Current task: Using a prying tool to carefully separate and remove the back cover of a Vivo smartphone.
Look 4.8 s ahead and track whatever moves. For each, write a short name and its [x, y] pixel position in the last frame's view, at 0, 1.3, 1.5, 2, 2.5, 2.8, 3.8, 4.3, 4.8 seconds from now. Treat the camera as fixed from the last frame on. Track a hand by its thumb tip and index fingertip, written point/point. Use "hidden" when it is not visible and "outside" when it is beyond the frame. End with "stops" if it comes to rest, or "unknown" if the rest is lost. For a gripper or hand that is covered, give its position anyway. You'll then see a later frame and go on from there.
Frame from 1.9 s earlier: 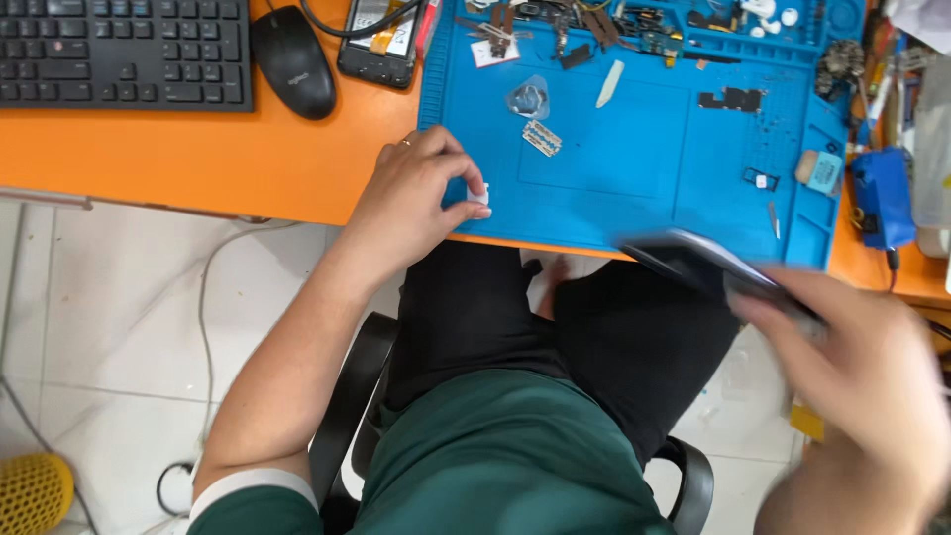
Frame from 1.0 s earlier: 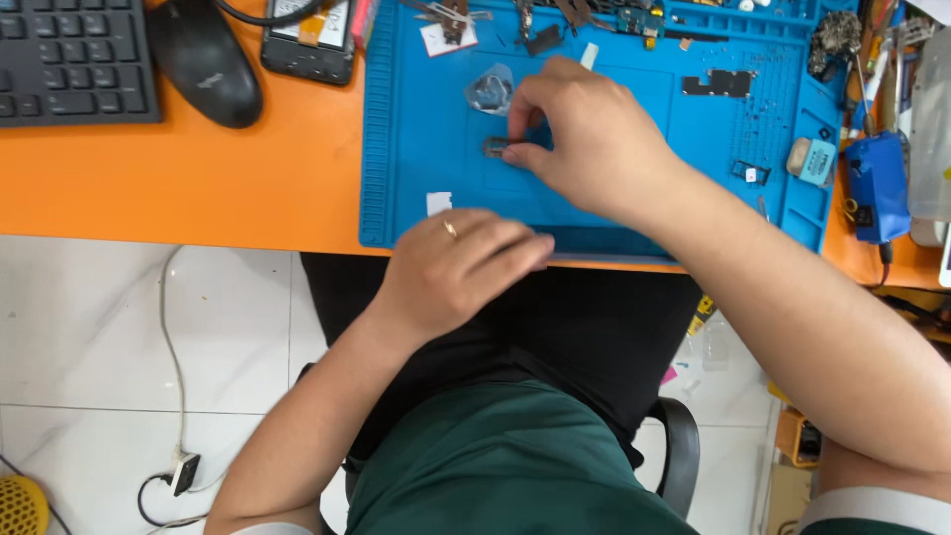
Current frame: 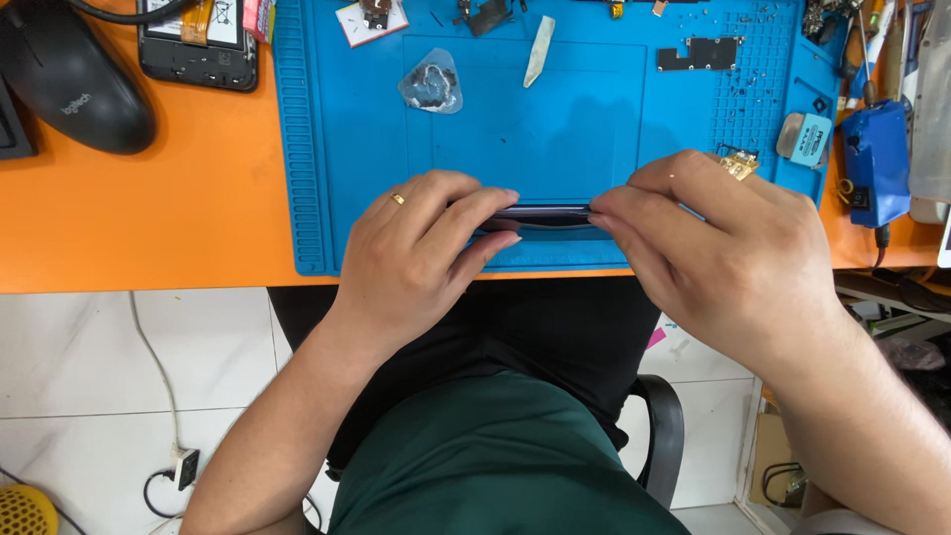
dark purple Vivo smartphone: [538, 217] [527, 241] [529, 244] [534, 252] [535, 253] [540, 251] [547, 252] [547, 251] [550, 229]
double-edge razor blade: [591, 213] [558, 240] [560, 243] [554, 247] [550, 250] [548, 245] [617, 156] [612, 123] [607, 94]
clear plastic prying pick: [431, 83] [431, 83] [431, 83] [431, 83] [431, 83] [431, 83] [431, 83] [425, 94] [585, 195]
left hand: [517, 236]/[508, 202] [520, 250]/[516, 224] [518, 254]/[515, 228] [536, 256]/[541, 269] [542, 263]/[542, 271] [541, 262]/[541, 266] [533, 258]/[548, 263] [529, 252]/[543, 256] [533, 232]/[536, 238]
right hand: [598, 220]/[602, 211] [578, 233]/[582, 254] [570, 256]/[580, 250] [572, 264]/[579, 252] [573, 262]/[575, 254] [569, 259]/[591, 262] [637, 173]/[626, 151] [457, 106]/[410, 56] [584, 211]/[576, 196]

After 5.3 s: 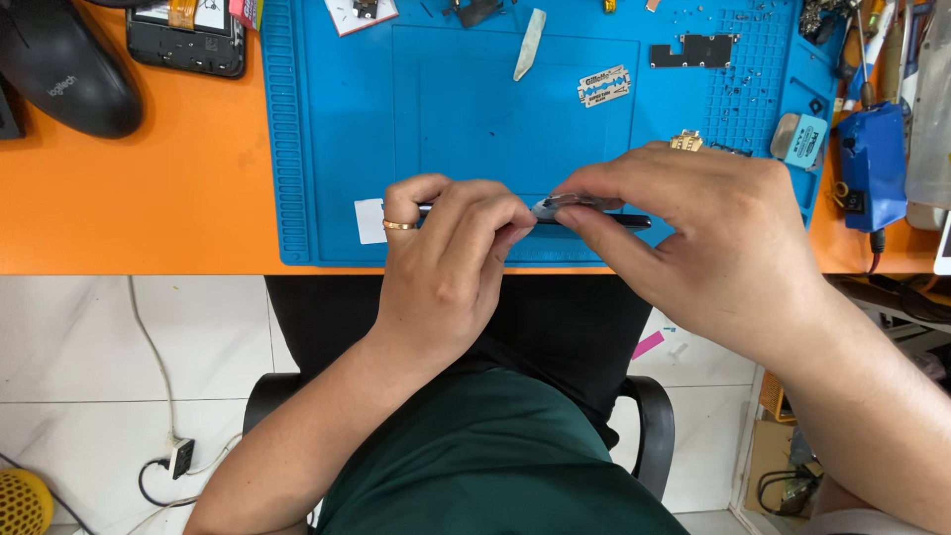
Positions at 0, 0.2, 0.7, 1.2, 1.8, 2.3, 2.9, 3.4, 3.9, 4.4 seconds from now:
dark purple Vivo smartphone: [535, 217] [535, 216] [527, 215] [524, 213] [517, 216] stops
clear plastic prying pick: [572, 204] [564, 208] [537, 217] [536, 214] [532, 216] [535, 218] [538, 208] [529, 220] stops
left hand: [524, 217]/[525, 222] [526, 219]/[523, 224] [526, 223]/[516, 221] [524, 220]/[514, 219] [518, 224]/[510, 221] [514, 222]/[510, 225] [519, 222]/[508, 222] [517, 224]/[510, 220] [521, 234]/[508, 233] [519, 233]/[514, 227]
right hand: [560, 224]/[560, 206] [558, 223]/[555, 209] [556, 230]/[538, 206] [573, 221]/[543, 214] [569, 225]/[545, 221] [572, 233]/[540, 208] [553, 227]/[584, 226] [599, 207]/[595, 234] [624, 226]/[585, 236] [641, 227]/[587, 240]

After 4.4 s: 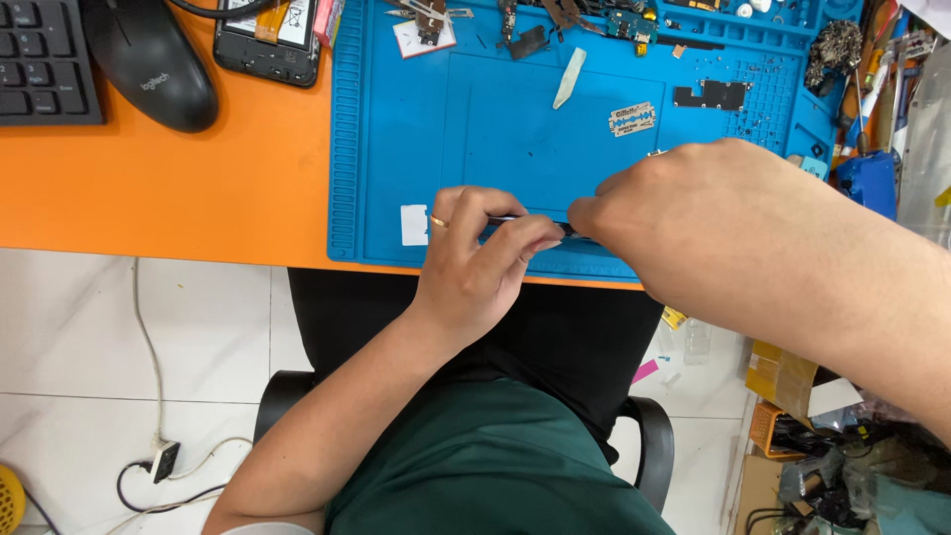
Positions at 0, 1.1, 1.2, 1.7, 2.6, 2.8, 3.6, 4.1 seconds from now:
dark purple Vivo smartphone: [559, 227] [568, 238] [548, 239] [565, 363] [554, 382] [489, 345] [581, 207] [574, 208]
clear plastic prying pick: [572, 230] [652, 204] [670, 221] [643, 383] [661, 498] outside hidden hidden
left hand: [555, 239]/[554, 231] [528, 227]/[473, 167] [459, 231]/[406, 121] [526, 367]/[604, 213] [542, 387]/[598, 197] [406, 306]/[549, 289] [534, 206]/[550, 198] [561, 235]/[580, 215]
right hand: [672, 237]/[621, 247] [639, 268]/[738, 264] [644, 298]/[629, 274] [643, 400]/[631, 416] [624, 519]/[614, 526] outside [643, 253]/[630, 248] [636, 252]/[630, 248]

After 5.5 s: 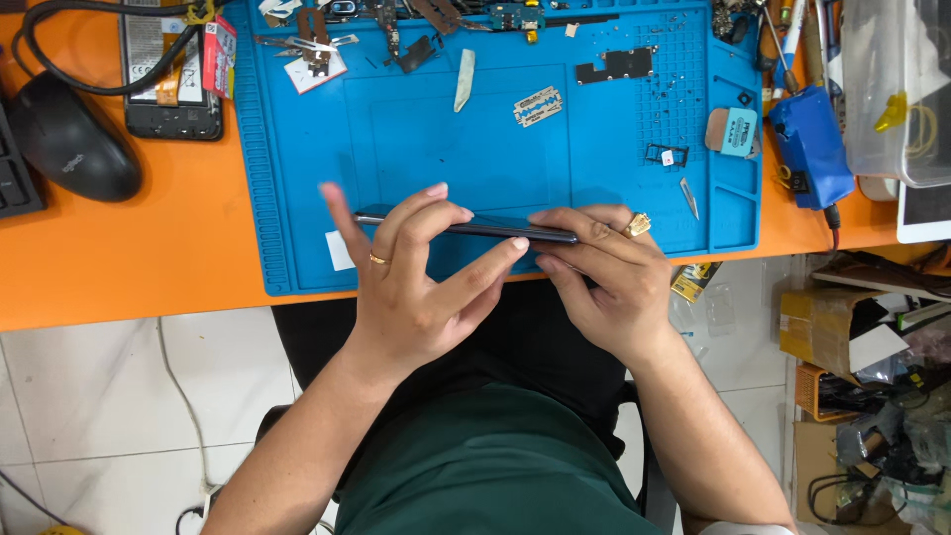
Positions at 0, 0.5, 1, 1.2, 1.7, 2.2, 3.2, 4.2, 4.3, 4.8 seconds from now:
dark purple Vivo smartphone: [473, 227] [475, 232] [473, 226] [468, 226] [472, 223] [474, 232] [470, 220] [435, 199] [433, 198] [440, 210]
left hand: [512, 262]/[519, 248] [507, 241]/[527, 249] [521, 232]/[526, 243] [533, 232]/[526, 244] [527, 229]/[533, 239] [526, 242]/[528, 253] [495, 222]/[504, 233] [463, 199]/[467, 201] [464, 198]/[468, 199] [469, 212]/[475, 211]
right hand: [537, 256]/[536, 253] [535, 262]/[533, 258] [562, 266]/[560, 256] [564, 264]/[558, 254] [562, 263]/[557, 253] [568, 264]/[560, 258] [613, 222]/[585, 210] [547, 186]/[540, 192] [550, 181]/[540, 191] [542, 194]/[536, 200]

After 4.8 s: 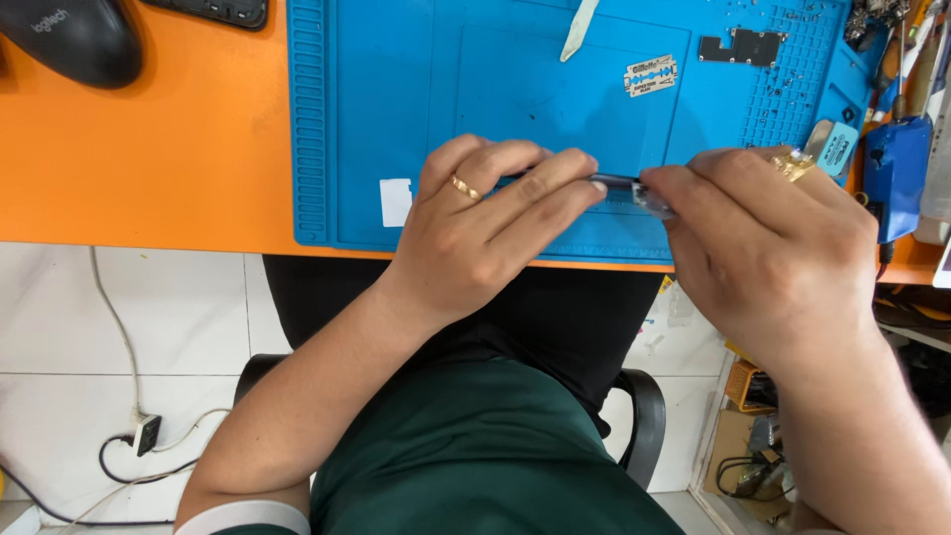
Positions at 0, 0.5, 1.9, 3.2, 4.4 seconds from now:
dark purple Vivo smartphone: [550, 178] [577, 184] [606, 191] [579, 183] [575, 187]
clear plastic prying pick: [651, 199] [643, 190] [680, 207] [650, 208] [669, 230]
left hand: [585, 187]/[597, 188] [589, 199]/[589, 196] [637, 207]/[653, 210] [658, 189]/[665, 206] [649, 190]/[657, 213]
right hand: [666, 181]/[655, 186] [639, 195]/[665, 190] [685, 213]/[703, 225] [682, 211]/[657, 222] [676, 229]/[685, 241]

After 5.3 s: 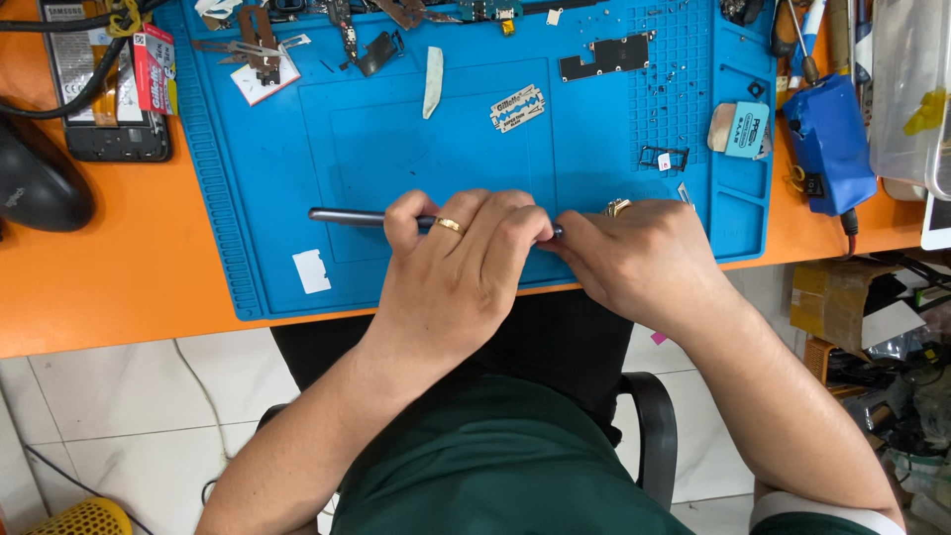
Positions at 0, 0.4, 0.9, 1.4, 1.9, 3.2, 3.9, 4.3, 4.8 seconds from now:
dark purple Vivo smartphone: [437, 224] [421, 204] [462, 276] [472, 257] [470, 264] [427, 271] [398, 299] [406, 297] [408, 298]
clear plastic prying pick: hidden hidden [576, 284] [551, 280] [556, 307] [504, 324] [474, 314] [476, 323] [475, 354]
left hand: [528, 221]/[534, 234] [545, 239]/[548, 183] [514, 309]/[500, 245] [527, 278]/[511, 267] [523, 290]/[513, 282] [480, 288]/[444, 298] [491, 309]/[404, 324] [494, 306]/[409, 319] [500, 332]/[406, 347]
right hand: [553, 242]/[579, 252] [548, 262]/[576, 253] [599, 321]/[644, 315] [562, 305]/[648, 345] [599, 329]/[622, 354] [514, 336]/[537, 344] [485, 328]/[499, 326] [478, 332]/[508, 338] [456, 376]/[496, 347]

